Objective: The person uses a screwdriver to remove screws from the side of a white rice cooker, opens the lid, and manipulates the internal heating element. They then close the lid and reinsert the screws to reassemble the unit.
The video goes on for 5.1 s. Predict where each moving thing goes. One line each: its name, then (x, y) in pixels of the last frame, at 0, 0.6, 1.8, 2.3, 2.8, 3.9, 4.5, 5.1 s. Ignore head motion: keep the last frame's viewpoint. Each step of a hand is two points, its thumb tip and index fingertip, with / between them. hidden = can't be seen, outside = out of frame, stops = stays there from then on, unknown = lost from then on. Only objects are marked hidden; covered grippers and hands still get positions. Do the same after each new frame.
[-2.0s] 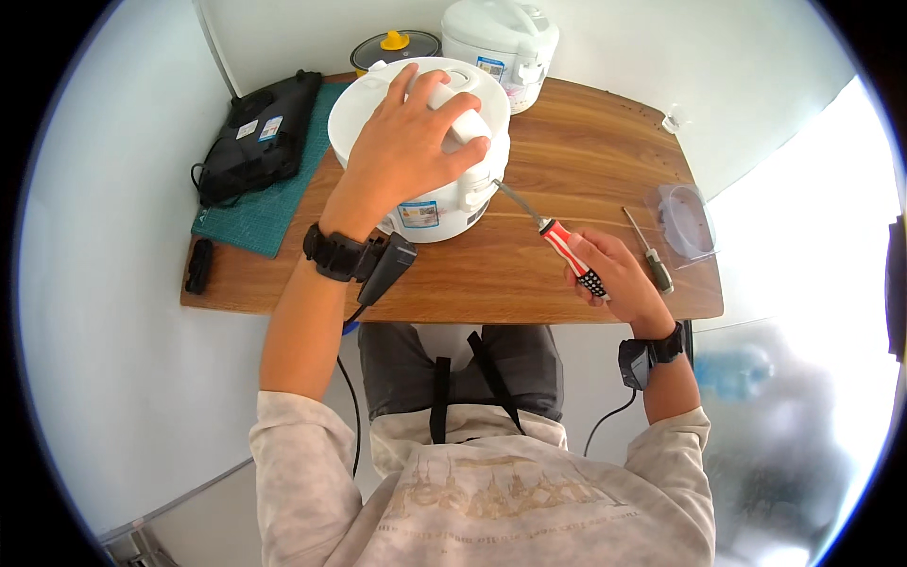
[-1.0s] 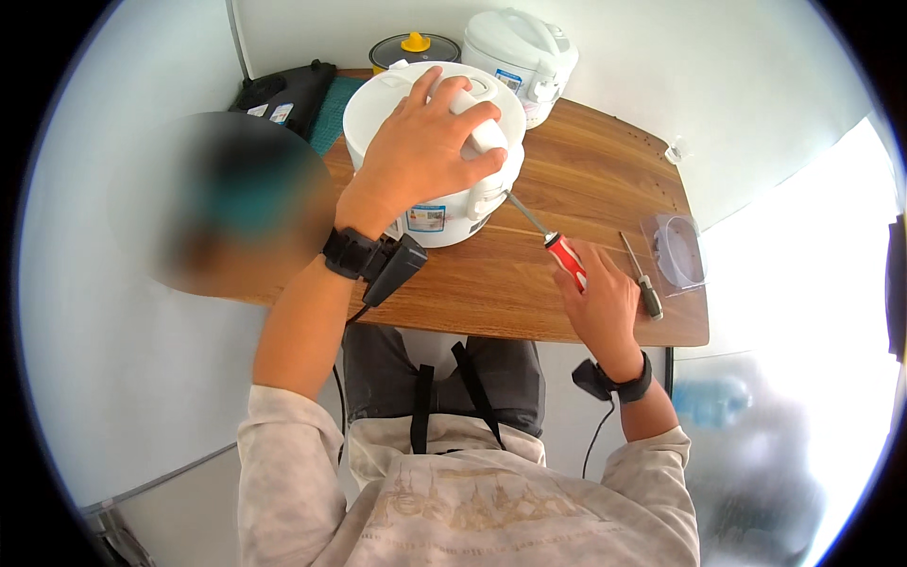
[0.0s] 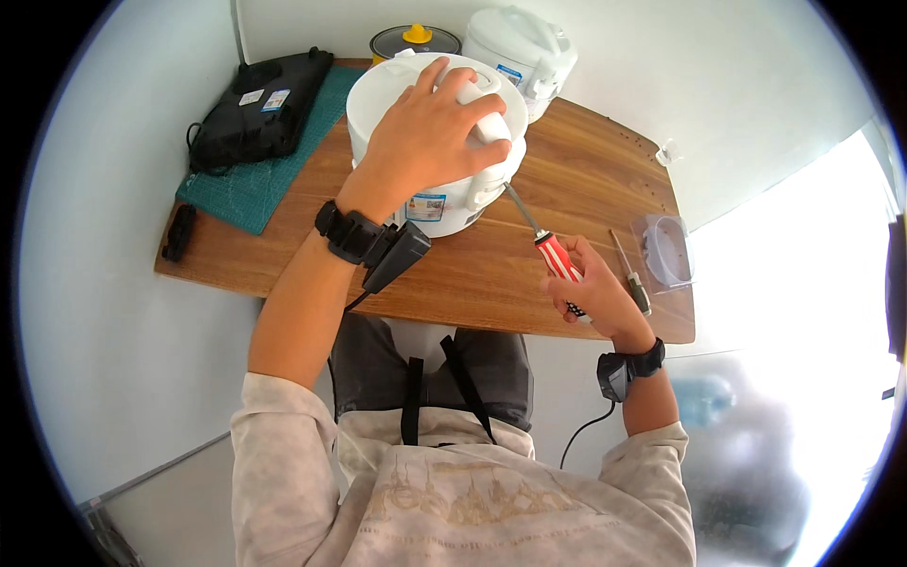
white rice cooker with grey label: (437, 145) (438, 144) (436, 144) (431, 143) (424, 142) (556, 160) (603, 134) (615, 121)
screwdriver with stars-and-stripes handle: (553, 251) (554, 250) (563, 248) (564, 245) (598, 279) (613, 195) (648, 139) (643, 126)
left hand: (497, 144)/(494, 110) (500, 145)/(494, 110) (498, 149)/(493, 114) (494, 145)/(491, 113) (337, 114)/(332, 104) (525, 204)/(480, 135) (587, 149)/(553, 100) (545, 59)/(543, 39)
right hand: (545, 270)/(548, 262) (552, 270)/(551, 274) (553, 264)/(568, 236) (548, 258)/(550, 242) (582, 284)/(584, 271) (576, 192)/(599, 174) (626, 139)/(635, 145) (623, 129)/(632, 127)

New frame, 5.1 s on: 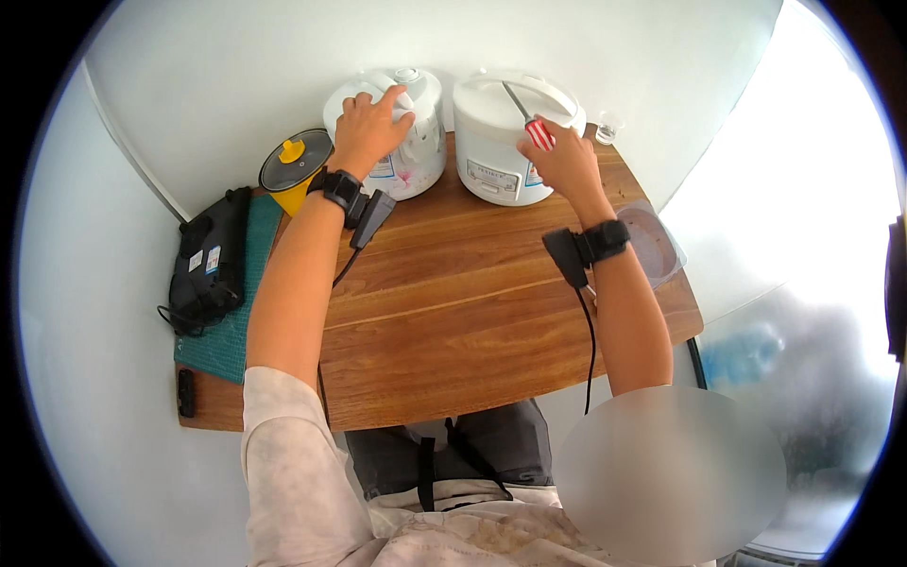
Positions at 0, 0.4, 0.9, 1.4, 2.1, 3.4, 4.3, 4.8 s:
white rice cooker with pink flower print: (388, 135) (390, 134) (390, 174) (398, 313) (406, 327) (396, 335) stops
screwdriver with stars-and-stripes handle: (539, 132) (568, 208) (570, 259) (532, 366) (523, 383) (520, 336) stops
screwdriver with grey handle: (599, 302) (599, 302) (599, 302) (599, 302) (599, 302) (599, 300) (492, 412) (488, 416)
left hand: (410, 114)/(401, 91) (438, 142)/(410, 105) (426, 186)/(408, 140) (440, 309)/(433, 248) (436, 290)/(428, 241) (429, 284)/(427, 254) (416, 273)/(421, 242) (425, 273)/(423, 247)
right hand: (522, 145)/(536, 133) (546, 220)/(558, 214) (546, 269)/(556, 265) (516, 376)/(523, 355) (521, 387)/(529, 356) (599, 304)/(607, 287) (514, 402)/(483, 402) (510, 406)/(478, 407)

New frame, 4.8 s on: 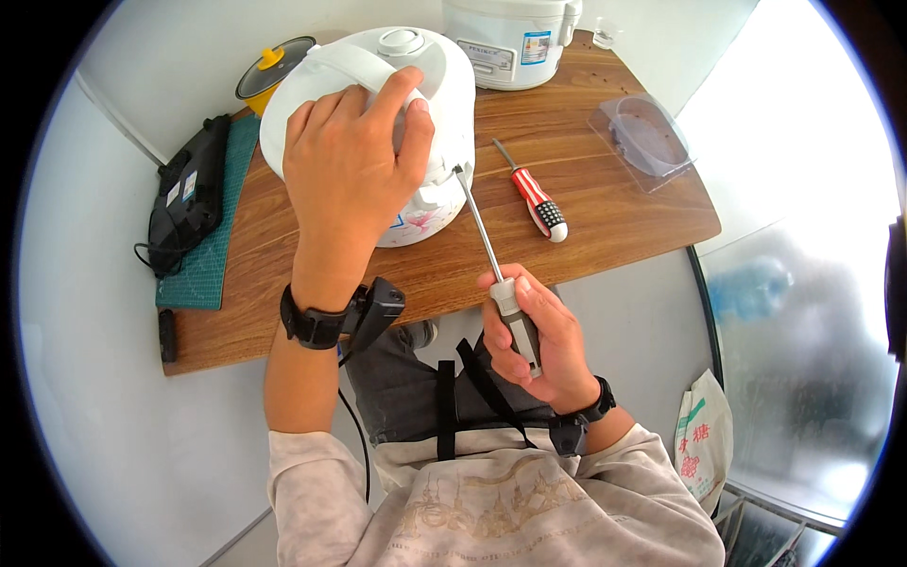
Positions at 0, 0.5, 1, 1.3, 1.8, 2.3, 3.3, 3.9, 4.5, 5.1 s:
screwdriver with grey handle: (499, 278) (502, 273) (539, 204) (544, 239) (492, 280) (485, 279) (503, 256) (506, 267) (484, 278) (479, 281)
left hand: (416, 105)/(414, 82) (419, 106)/(418, 90) (412, 106)/(410, 91) (407, 106)/(409, 90) (406, 106)/(410, 88) (408, 108)/(410, 89) (407, 108)/(409, 89) (408, 109)/(409, 88) (398, 181)/(429, 91) (404, 183)/(429, 92)
right hand: (523, 276)/(484, 281) (514, 273)/(486, 279) (564, 228)/(551, 203) (546, 254)/(543, 228) (508, 279)/(475, 284) (503, 275)/(469, 285) (500, 272)/(503, 247) (504, 277)/(486, 261) (506, 267)/(466, 283) (503, 270)/(463, 286)

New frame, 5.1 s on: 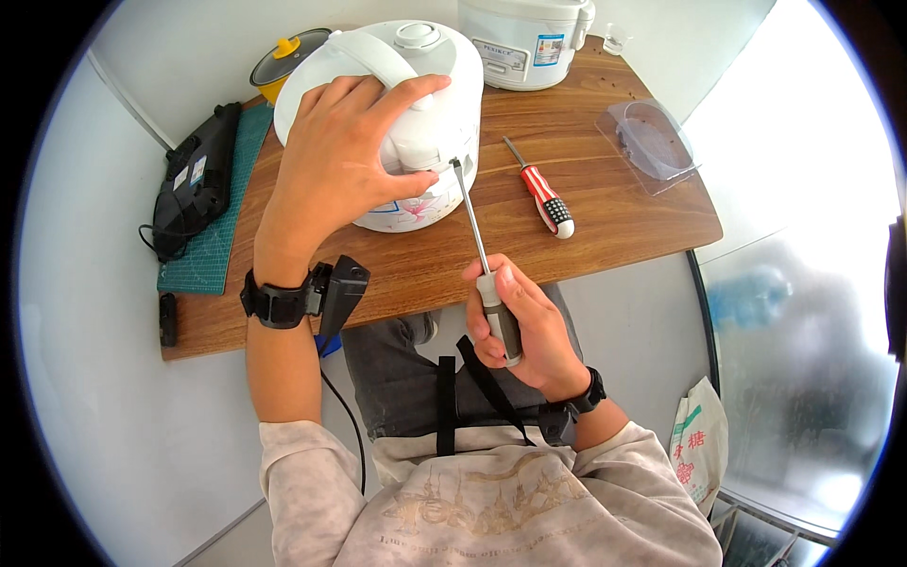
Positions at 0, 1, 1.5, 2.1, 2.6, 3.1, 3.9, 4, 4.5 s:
screwdriver with grey handle: (485, 269) (528, 210) (489, 260) (485, 260) (477, 270) (509, 226) (485, 245) (486, 245) (502, 227)
left hand: (414, 171)/(442, 85) (410, 168)/(438, 85) (392, 184)/(441, 81) (398, 185)/(442, 82) (399, 185)/(442, 85) (395, 171)/(436, 74) (393, 164)/(429, 75) (394, 164)/(431, 75) (393, 173)/(431, 77)
right hand: (508, 260)/(468, 275) (538, 238)/(535, 205) (507, 254)/(470, 266) (500, 255)/(464, 267) (500, 261)/(456, 271) (508, 236)/(503, 211) (505, 235)/(465, 250) (504, 234)/(465, 249) (495, 244)/(490, 221)

